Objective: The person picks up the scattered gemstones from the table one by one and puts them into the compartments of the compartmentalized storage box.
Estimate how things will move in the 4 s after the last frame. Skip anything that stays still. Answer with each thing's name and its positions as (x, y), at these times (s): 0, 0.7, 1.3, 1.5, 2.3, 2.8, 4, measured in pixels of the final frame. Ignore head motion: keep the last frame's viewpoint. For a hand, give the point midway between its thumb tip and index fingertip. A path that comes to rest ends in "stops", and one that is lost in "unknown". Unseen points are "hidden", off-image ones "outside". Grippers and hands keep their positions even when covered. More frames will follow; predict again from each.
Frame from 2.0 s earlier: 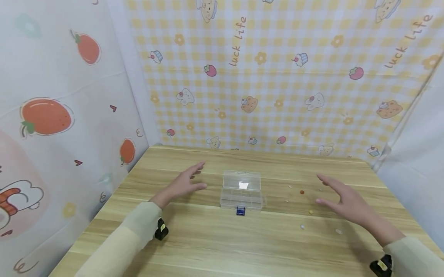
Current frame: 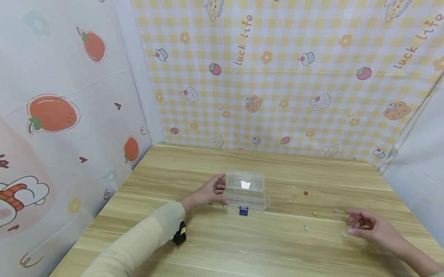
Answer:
pale gray-green gemstone: (343, 235) (343, 235) (343, 235) (343, 235) (343, 235) (343, 234) (339, 224)
right hand: (349, 222) (342, 227) (340, 227) (340, 228) (341, 231) (341, 235) (337, 225)

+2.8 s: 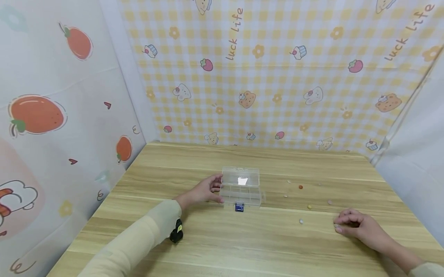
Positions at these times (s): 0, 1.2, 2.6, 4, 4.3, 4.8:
pale gray-green gemstone: (336, 226) (333, 217) (283, 196) (248, 182) (242, 180) (233, 180)
right hand: (335, 228) (331, 218) (281, 198) (245, 184) (240, 182) (231, 181)

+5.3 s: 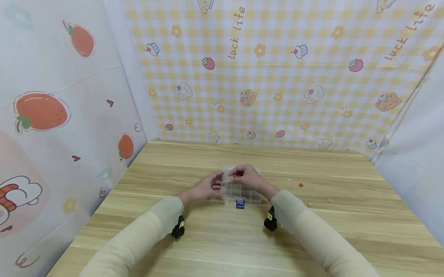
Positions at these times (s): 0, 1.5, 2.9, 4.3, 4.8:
right hand: (226, 179) (223, 186) (238, 179) (290, 181) (315, 185)

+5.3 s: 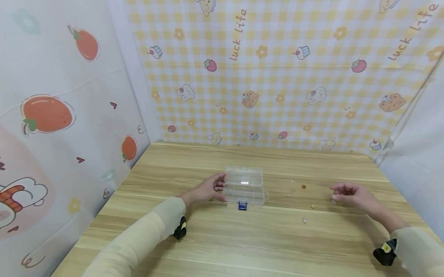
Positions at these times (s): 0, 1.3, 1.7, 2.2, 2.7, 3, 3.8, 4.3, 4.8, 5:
pale pink gemstone: (334, 202) (334, 202) (334, 202) (333, 201) (333, 201) (333, 202) (333, 198) (324, 189) (312, 184) (306, 183)
right hand: (333, 194) (332, 202) (332, 203) (331, 202) (332, 203) (332, 203) (333, 199) (323, 190) (310, 185) (306, 184)

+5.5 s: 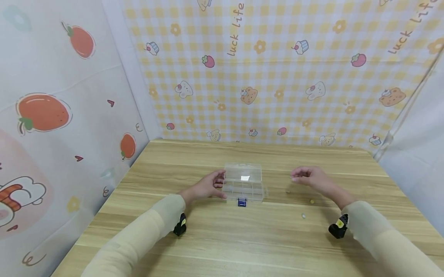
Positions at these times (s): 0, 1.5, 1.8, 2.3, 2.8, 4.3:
pale pink gemstone: (292, 178) (249, 176) (244, 176) (237, 179) (236, 181) (235, 184)
right hand: (290, 179) (248, 178) (242, 178) (235, 181) (234, 183) (233, 185)

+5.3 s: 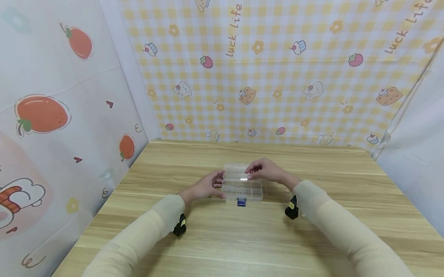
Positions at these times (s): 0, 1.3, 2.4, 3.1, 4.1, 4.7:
right hand: (245, 177) (296, 165) (322, 170) (321, 177) stops

